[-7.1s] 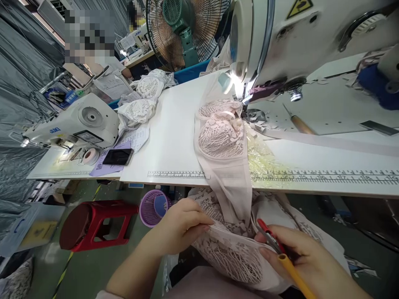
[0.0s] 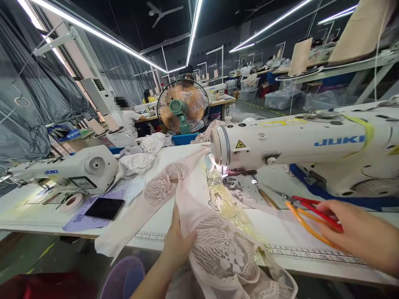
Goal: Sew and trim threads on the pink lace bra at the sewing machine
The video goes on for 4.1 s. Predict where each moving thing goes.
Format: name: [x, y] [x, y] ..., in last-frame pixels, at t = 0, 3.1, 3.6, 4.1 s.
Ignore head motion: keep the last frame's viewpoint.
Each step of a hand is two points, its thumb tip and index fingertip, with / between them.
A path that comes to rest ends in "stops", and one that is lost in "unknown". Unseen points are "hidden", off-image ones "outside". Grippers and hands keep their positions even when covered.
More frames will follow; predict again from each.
red and orange handled scissors: [302, 210] [261, 187] stops
right hand: [311, 220]/[312, 216] [191, 211]/[191, 218] unknown

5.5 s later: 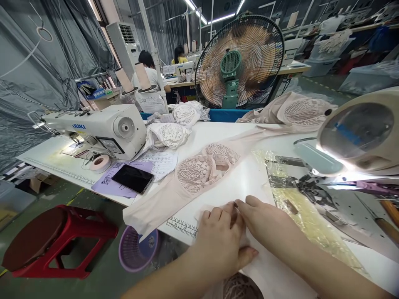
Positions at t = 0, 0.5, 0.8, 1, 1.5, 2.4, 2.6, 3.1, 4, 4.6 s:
pink lace bra: [262, 278] [265, 279] [265, 279] [265, 280] [270, 291] [277, 297] [280, 296] [281, 296] outside outside
small flat metal strip: [236, 205] [255, 218] [244, 208] [249, 216] [270, 245] [239, 217] [253, 226] [246, 222] [260, 230] [292, 249]
left hand: [260, 253]/[243, 212] [259, 255]/[243, 217] [259, 256]/[244, 216] [260, 255]/[244, 215] [256, 256]/[236, 218] [260, 271]/[251, 231] [261, 269]/[250, 230] [260, 268]/[250, 229] outside/[280, 248] outside/[276, 250]
right hand: [250, 214]/[242, 215] [274, 231]/[263, 233] [262, 219]/[252, 222] unknown

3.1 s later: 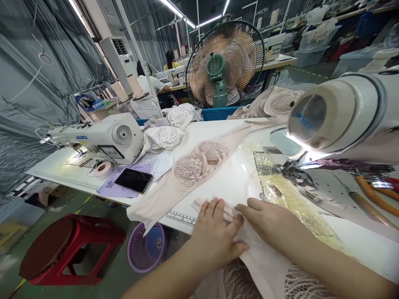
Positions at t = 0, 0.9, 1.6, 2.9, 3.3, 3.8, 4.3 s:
pink lace bra: [268, 267] [292, 287] [301, 285] outside outside [303, 297] [303, 296]
small flat metal strip: [238, 208] [249, 214] [278, 228] [304, 244] [284, 231] [267, 226] [263, 222]
left hand: [249, 246]/[241, 214] [280, 280]/[265, 227] [282, 282]/[263, 230] [289, 268]/[266, 232] [291, 269]/[278, 238] stops
right hand: [251, 214]/[241, 213] [266, 222]/[254, 223] [302, 239]/[280, 237] [316, 249]/[322, 270] [301, 237]/[296, 246] [288, 238]/[280, 242] [282, 234]/[272, 238]

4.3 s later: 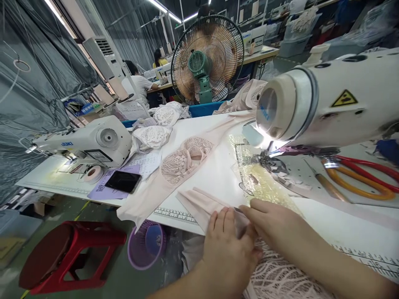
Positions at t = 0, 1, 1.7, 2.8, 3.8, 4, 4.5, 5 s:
pink lace bra: [271, 270] [284, 272] [287, 275] [292, 279] [277, 269] [283, 269] [280, 272] [295, 281]
small flat metal strip: [240, 210] [275, 224] [266, 222] [301, 230] [262, 221] [287, 233] [272, 226] [292, 234]
left hand: [261, 248]/[252, 220] [265, 252]/[253, 222] [261, 251]/[264, 230] [251, 243]/[258, 226] [298, 286]/[276, 231] [303, 289]/[276, 233] [294, 288]/[276, 231] [306, 287]/[279, 234]
right hand: [256, 219]/[248, 223] [304, 234]/[286, 241] [293, 235]/[275, 238] [316, 239]/[318, 254] [280, 234]/[272, 236] [321, 253]/[297, 250] [296, 242]/[282, 243] [316, 246]/[295, 238]

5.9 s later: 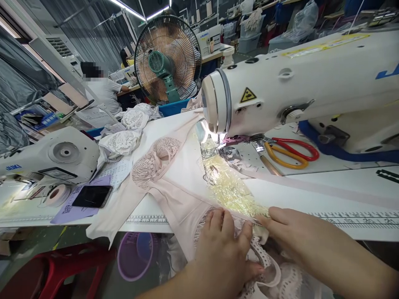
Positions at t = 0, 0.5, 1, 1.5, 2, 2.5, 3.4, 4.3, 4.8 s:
pink lace bra: [240, 245] [240, 246] [241, 247] [247, 249] [248, 250] [249, 251] [248, 250] [249, 252] [235, 246]
small flat metal strip: [240, 213] [238, 213] [255, 217] [252, 217] [272, 223] [260, 219] [262, 221] [270, 220] hidden
left hand: [272, 277]/[249, 222] [274, 276]/[248, 220] [268, 277]/[248, 221] [277, 287]/[257, 223] [275, 283]/[257, 225] [275, 280]/[257, 226] [270, 281]/[256, 225] [271, 282]/[256, 226] [251, 265]/[238, 227]

